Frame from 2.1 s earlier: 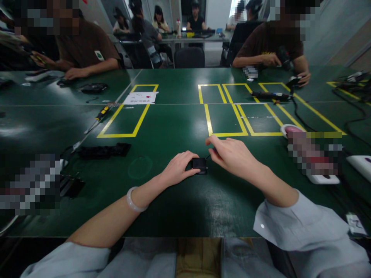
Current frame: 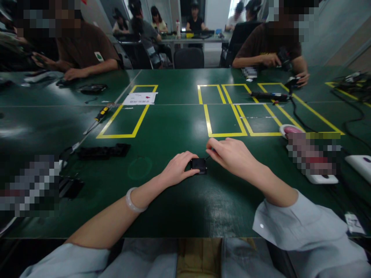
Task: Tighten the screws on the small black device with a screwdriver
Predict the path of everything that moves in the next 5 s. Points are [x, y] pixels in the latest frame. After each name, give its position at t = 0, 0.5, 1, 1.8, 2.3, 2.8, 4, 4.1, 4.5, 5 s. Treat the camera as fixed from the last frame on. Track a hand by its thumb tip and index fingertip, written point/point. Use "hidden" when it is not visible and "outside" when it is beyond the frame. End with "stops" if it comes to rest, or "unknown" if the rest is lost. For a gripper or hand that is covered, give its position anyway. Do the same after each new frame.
right hand: [208, 150]/[210, 150] [206, 153]/[209, 149] [210, 151]/[208, 147] [211, 150]/[209, 147] [211, 150]/[208, 148] [211, 151]/[208, 147] [210, 151]/[208, 148] [210, 152]/[209, 149] [209, 151]/[210, 148] [213, 144]/[210, 140]

